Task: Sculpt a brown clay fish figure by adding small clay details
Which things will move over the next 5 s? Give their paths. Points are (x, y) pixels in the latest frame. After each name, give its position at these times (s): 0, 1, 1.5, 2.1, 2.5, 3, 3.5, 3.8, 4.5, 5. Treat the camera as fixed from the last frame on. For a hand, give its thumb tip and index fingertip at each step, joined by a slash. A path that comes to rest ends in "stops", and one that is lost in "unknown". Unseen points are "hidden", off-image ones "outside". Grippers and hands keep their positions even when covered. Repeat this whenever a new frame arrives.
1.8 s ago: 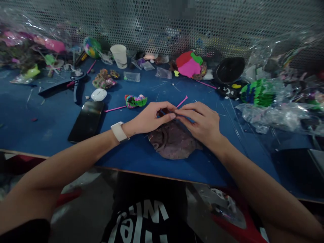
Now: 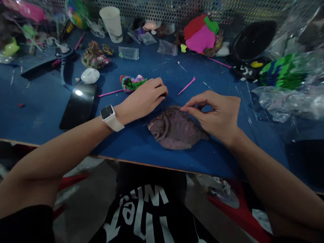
left hand: (163, 97)/(166, 98) (173, 99)/(181, 95) (180, 109)/(180, 105) (179, 107)/(187, 102) (179, 110)/(183, 107) (181, 110)/(184, 108) (179, 110)/(186, 107) (178, 108)/(185, 102) (176, 106)/(189, 101) (177, 103)/(190, 101)
right hand: (179, 106)/(180, 108) (178, 109)/(183, 87) (175, 112)/(183, 89) (176, 111)/(193, 110) (175, 113)/(195, 111) (177, 118)/(199, 113) (176, 116)/(194, 109) (177, 112)/(191, 106) (179, 112)/(189, 106) (182, 107)/(185, 96)

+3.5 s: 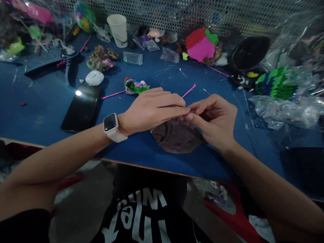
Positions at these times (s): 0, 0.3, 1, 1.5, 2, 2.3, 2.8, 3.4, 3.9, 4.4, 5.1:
left hand: (182, 115)/(187, 112) (180, 113)/(187, 107) (179, 111)/(191, 107) (180, 109)/(192, 107) (188, 109)/(191, 107) (190, 110)/(189, 107) (185, 109)/(189, 109) (176, 100)/(180, 100) (174, 97)/(177, 98) stops
right hand: (179, 121)/(196, 115) (180, 117)/(193, 112) (182, 118)/(191, 111) (185, 112)/(188, 102) (186, 108)/(192, 110) (190, 106)/(194, 105) (192, 105)/(193, 101) (174, 120)/(172, 121) (176, 122)/(172, 123) (174, 123)/(170, 125) (179, 125)/(172, 126)

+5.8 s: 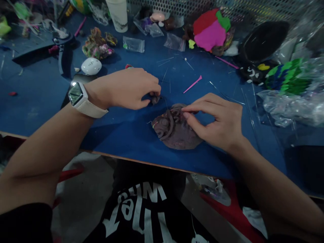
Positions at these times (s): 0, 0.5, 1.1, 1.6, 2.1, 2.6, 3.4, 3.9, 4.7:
small brown clay lump: hidden (172, 94) (163, 92) (157, 90) hidden hidden hidden hidden hidden
right hand: (186, 111)/(181, 114) (186, 106)/(179, 102) (186, 108)/(182, 106) (237, 72)/(233, 69) (196, 96)/(196, 101) (188, 100)/(192, 103) (180, 114)/(189, 93) (184, 111)/(187, 92) (192, 107)/(191, 93)

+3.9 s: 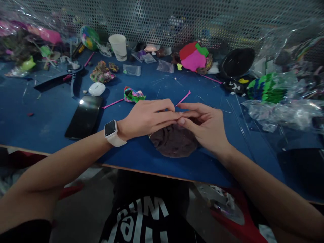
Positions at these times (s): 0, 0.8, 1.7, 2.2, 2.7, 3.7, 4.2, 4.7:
left hand: (176, 121)/(179, 118) (177, 122)/(183, 116) (177, 121)/(182, 117) (175, 121)/(183, 116) (176, 120)/(182, 113) (165, 107)/(176, 104) (162, 104)/(173, 105) (163, 106)/(173, 106)
right hand: (173, 123)/(175, 107) (178, 120)/(179, 107) (174, 125)/(180, 110) (177, 123)/(184, 115) (174, 125)/(184, 118) (178, 114)/(176, 112) (177, 117)/(173, 116) (174, 119)/(171, 120)

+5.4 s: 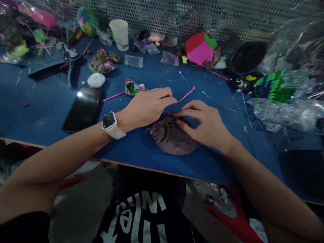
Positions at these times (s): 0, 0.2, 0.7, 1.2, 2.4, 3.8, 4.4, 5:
small brown clay lump: hidden hidden (158, 108) (169, 106) (181, 112) (160, 98) hidden hidden
left hand: (166, 101)/(175, 103) (159, 100)/(169, 100) (156, 110)/(160, 110) (182, 113)/(178, 110) (189, 119)/(184, 113) (166, 99)/(165, 100) (154, 107)/(156, 106) (158, 110)/(154, 109)
right hand: (178, 119)/(172, 118) (180, 119)/(173, 118) (180, 119)/(173, 119) (178, 113)/(172, 109) (185, 113)/(181, 117) (200, 98)/(196, 99) (190, 101)/(183, 101) (187, 105)/(185, 111)

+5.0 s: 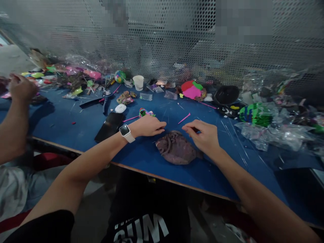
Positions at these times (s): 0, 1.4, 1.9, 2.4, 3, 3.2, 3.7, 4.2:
right hand: (182, 126)/(181, 130) (175, 135)/(174, 136) (174, 135)/(174, 136) (177, 134)/(174, 135) (177, 135)/(173, 134) (177, 134)/(173, 133) (175, 133)/(180, 137) (180, 130)/(177, 128)

